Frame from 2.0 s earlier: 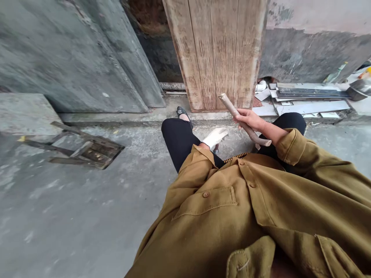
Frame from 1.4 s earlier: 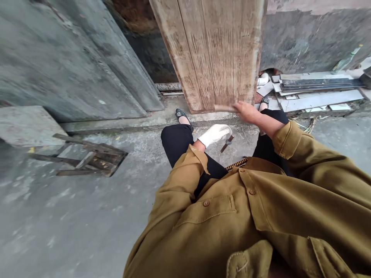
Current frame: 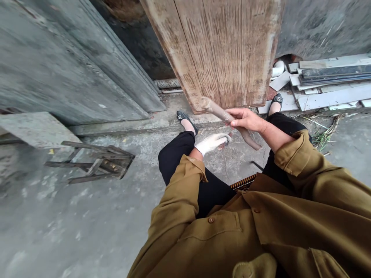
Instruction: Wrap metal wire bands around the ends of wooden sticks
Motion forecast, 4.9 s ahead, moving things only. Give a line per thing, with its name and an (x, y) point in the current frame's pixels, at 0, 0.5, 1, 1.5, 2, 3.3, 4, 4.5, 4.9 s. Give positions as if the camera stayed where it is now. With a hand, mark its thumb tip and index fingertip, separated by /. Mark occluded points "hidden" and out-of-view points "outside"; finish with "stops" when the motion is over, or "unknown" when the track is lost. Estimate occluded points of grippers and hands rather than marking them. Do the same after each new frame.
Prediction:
pale bent wooden stick: (231, 120) (249, 97) (245, 100) (236, 117) (238, 113) (241, 141) (239, 121) (243, 141) (243, 118)
short reddish stick with wire coil: (222, 144) (214, 131) (216, 129) (204, 127) (213, 132) (238, 174) stops
left hand: (227, 139)/(229, 140) (219, 129)/(215, 122) (210, 122)/(218, 123) (194, 117)/(206, 117) (216, 132)/(211, 121) (225, 139)/(227, 140) (233, 144)/(234, 146) (231, 140)/(230, 142) (234, 141)/(232, 146)
right hand: (232, 125)/(222, 115) (250, 94)/(245, 90) (241, 92)/(240, 95) (231, 112)/(233, 114) (237, 112)/(230, 104) (245, 143)/(239, 144) (236, 125)/(235, 122) (247, 149)/(238, 147) (240, 124)/(242, 122)

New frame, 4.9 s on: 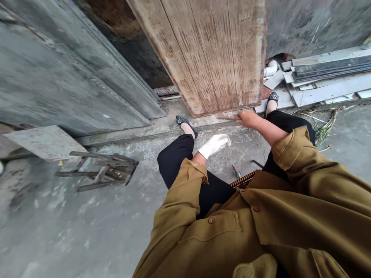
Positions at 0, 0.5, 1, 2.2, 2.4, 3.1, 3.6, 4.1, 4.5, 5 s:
pale bent wooden stick: (239, 117) (236, 105) (238, 145) (232, 121) (242, 109) (235, 108) (239, 148) (242, 109) (239, 147) (241, 112)
left hand: (230, 140)/(230, 145) (227, 136)/(228, 141) (218, 135)/(218, 137) (226, 136)/(227, 140) (228, 139)/(229, 143) (228, 139)/(228, 143) (217, 133)/(218, 135) (226, 138)/(227, 143) (218, 133)/(218, 136) (229, 142)/(229, 146)
right hand: (236, 123)/(239, 121) (233, 108)/(235, 113) (242, 150)/(241, 149) (232, 125)/(233, 129) (238, 113)/(241, 114) (236, 116)/(236, 119) (244, 152)/(244, 151) (239, 115)/(241, 114) (245, 153)/(244, 151) (240, 117)/(242, 114)

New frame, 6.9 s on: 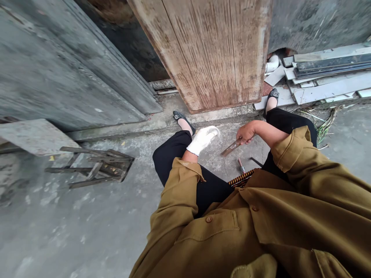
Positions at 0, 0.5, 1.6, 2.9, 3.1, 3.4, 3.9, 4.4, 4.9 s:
pale bent wooden stick: (238, 142) (235, 100) (238, 114) (232, 111) (243, 102) (241, 132) (243, 98) (239, 143) (236, 142)
left hand: (219, 132)/(219, 135) (226, 134)/(224, 137) (225, 136)/(226, 140) (221, 131)/(221, 135) (225, 137)/(226, 141) (221, 135)/(221, 139) (226, 137)/(226, 141) (216, 129)/(217, 133) (216, 129)/(216, 133)
right hand: (242, 145)/(242, 145) (235, 112)/(235, 115) (239, 120)/(239, 120) (237, 119)/(237, 121) (242, 107)/(243, 107) (244, 135)/(245, 135) (239, 103)/(239, 105) (245, 146)/(244, 146) (243, 147)/(241, 146)

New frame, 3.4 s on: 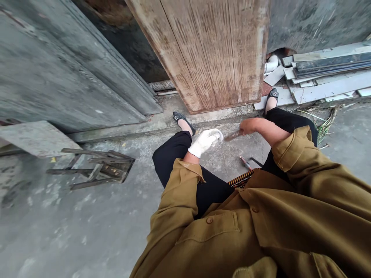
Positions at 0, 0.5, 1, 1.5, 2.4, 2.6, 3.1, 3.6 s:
pale bent wooden stick: (241, 132) (242, 98) (239, 143) (236, 142) (231, 121) (235, 109) (238, 94) (240, 144)
short reddish stick with wire coil: (247, 164) (247, 164) (247, 164) (247, 164) (247, 164) (247, 164) (244, 159) (218, 149)
left hand: (221, 135)/(221, 139) (225, 138)/(226, 142) (216, 130)/(216, 134) (215, 130)/(216, 133) (223, 134)/(221, 138) (226, 138)/(226, 142) (224, 134)/(225, 138) (212, 129)/(214, 133)
right hand: (244, 136)/(244, 135) (238, 103)/(239, 105) (244, 146)/(244, 147) (243, 148)/(240, 146) (236, 128)/(236, 128) (235, 115)/(236, 116) (238, 100)/(239, 104) (247, 149)/(245, 148)

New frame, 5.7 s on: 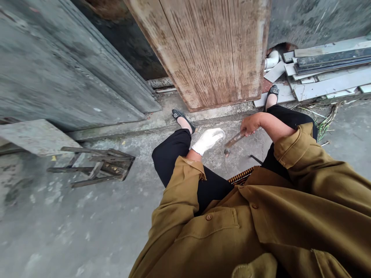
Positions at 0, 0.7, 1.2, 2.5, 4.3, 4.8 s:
pale bent wooden stick: (241, 135) (238, 123) (229, 107) (229, 103) (218, 124) (219, 111)
short reddish stick with wire coil: (227, 151) (220, 140) (222, 140) hidden (228, 136) (226, 141)
right hand: (245, 138)/(244, 136) (242, 127)/(242, 126) (231, 114)/(227, 110) (237, 110)/(226, 111) (218, 128)/(218, 129) (222, 114)/(219, 117)

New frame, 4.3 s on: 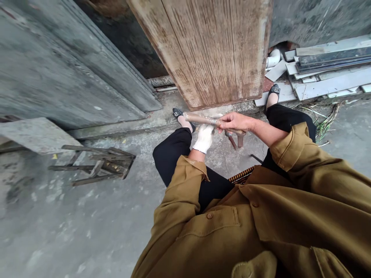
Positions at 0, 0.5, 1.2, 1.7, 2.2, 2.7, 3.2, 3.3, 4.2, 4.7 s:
pale bent wooden stick: (219, 123) (220, 110) (241, 126) (232, 109) (227, 113) (241, 136) (239, 122) (243, 140) (237, 90) (220, 120)
short reddish stick with wire coil: (228, 135) (226, 140) (220, 152) (229, 140) (222, 137) (221, 142) (229, 141) (224, 147) (223, 129) (219, 124)
left hand: (215, 123)/(214, 124) (225, 130)/(224, 119) (225, 133)/(226, 135) (229, 134)/(230, 137) (221, 127)/(221, 130) (224, 132)/(224, 134) (226, 137)/(227, 139) (226, 141)/(225, 143) (224, 128)/(229, 129) (219, 129)/(216, 121)
right hand: (219, 127)/(219, 128) (223, 113)/(220, 116) (244, 129)/(246, 128) (231, 113)/(232, 110) (229, 122)/(229, 121) (244, 138)/(242, 136) (240, 127)/(240, 125) (247, 142)/(246, 143) (239, 91)/(232, 96) (223, 124)/(221, 123)

